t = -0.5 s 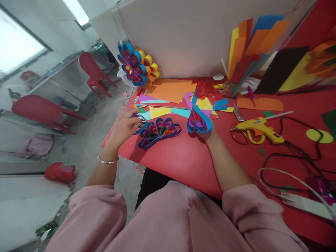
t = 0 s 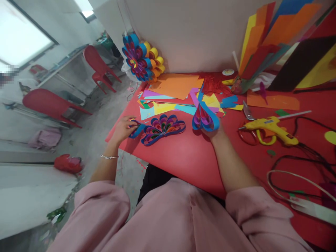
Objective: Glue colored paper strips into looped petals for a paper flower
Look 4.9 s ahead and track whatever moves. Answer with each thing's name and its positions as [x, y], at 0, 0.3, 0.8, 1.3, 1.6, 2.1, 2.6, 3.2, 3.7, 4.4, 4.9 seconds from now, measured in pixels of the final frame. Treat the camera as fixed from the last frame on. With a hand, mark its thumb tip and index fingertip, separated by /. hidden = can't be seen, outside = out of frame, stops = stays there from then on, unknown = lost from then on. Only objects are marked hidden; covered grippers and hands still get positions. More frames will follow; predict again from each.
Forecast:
yellow hot glue gun: [270, 127] [270, 127] [270, 127] [270, 127] [270, 127] [270, 127] [270, 127] [270, 127] [265, 124] [275, 93] [265, 74]
blue and purple looped paper petal: [205, 118] [204, 118] [204, 118] [203, 119] [218, 126] [214, 131] [209, 129] [205, 125] [205, 122] [200, 117] [197, 113]
left hand: [137, 126]/[138, 127] [138, 130]/[138, 131] [137, 130]/[138, 129] [174, 115]/[174, 116] [210, 117]/[209, 118] [208, 121]/[209, 122] [204, 122]/[205, 121] [201, 118]/[203, 120] [201, 118]/[203, 120] [197, 115]/[199, 116] [192, 112]/[194, 113]

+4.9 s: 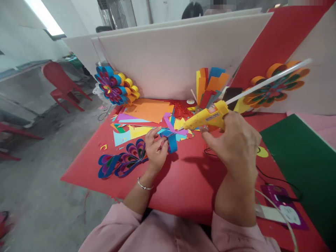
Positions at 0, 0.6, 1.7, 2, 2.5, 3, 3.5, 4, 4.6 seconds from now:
yellow hot glue gun: [210, 116] [217, 113] [182, 119] [191, 116] [223, 122] [216, 121] [211, 122] [209, 123] [207, 123]
left hand: [166, 140]/[168, 141] [167, 141]/[170, 142] [168, 141]/[170, 141] [164, 139]/[166, 140] [168, 136]/[173, 135] [167, 138]/[171, 138] stops
right hand: [206, 127]/[217, 123] [196, 126]/[209, 121] [176, 136]/[182, 128] [182, 133]/[191, 126] [209, 132]/[228, 129] [212, 131]/[224, 129] [211, 131]/[222, 119] [211, 131]/[221, 117] [212, 130]/[218, 118]

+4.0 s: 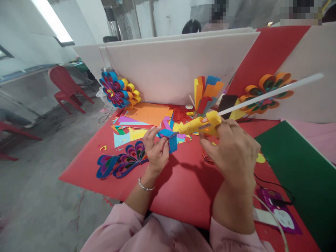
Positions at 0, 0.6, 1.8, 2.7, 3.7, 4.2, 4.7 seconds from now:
yellow hot glue gun: [203, 125] [201, 125] [197, 129] [200, 128] [200, 128] stops
right hand: [205, 132]/[214, 120] [206, 132]/[212, 121] [205, 134]/[206, 122] [206, 134]/[209, 122] [208, 135]/[210, 124] [209, 135]/[211, 124] [211, 135]/[212, 125]

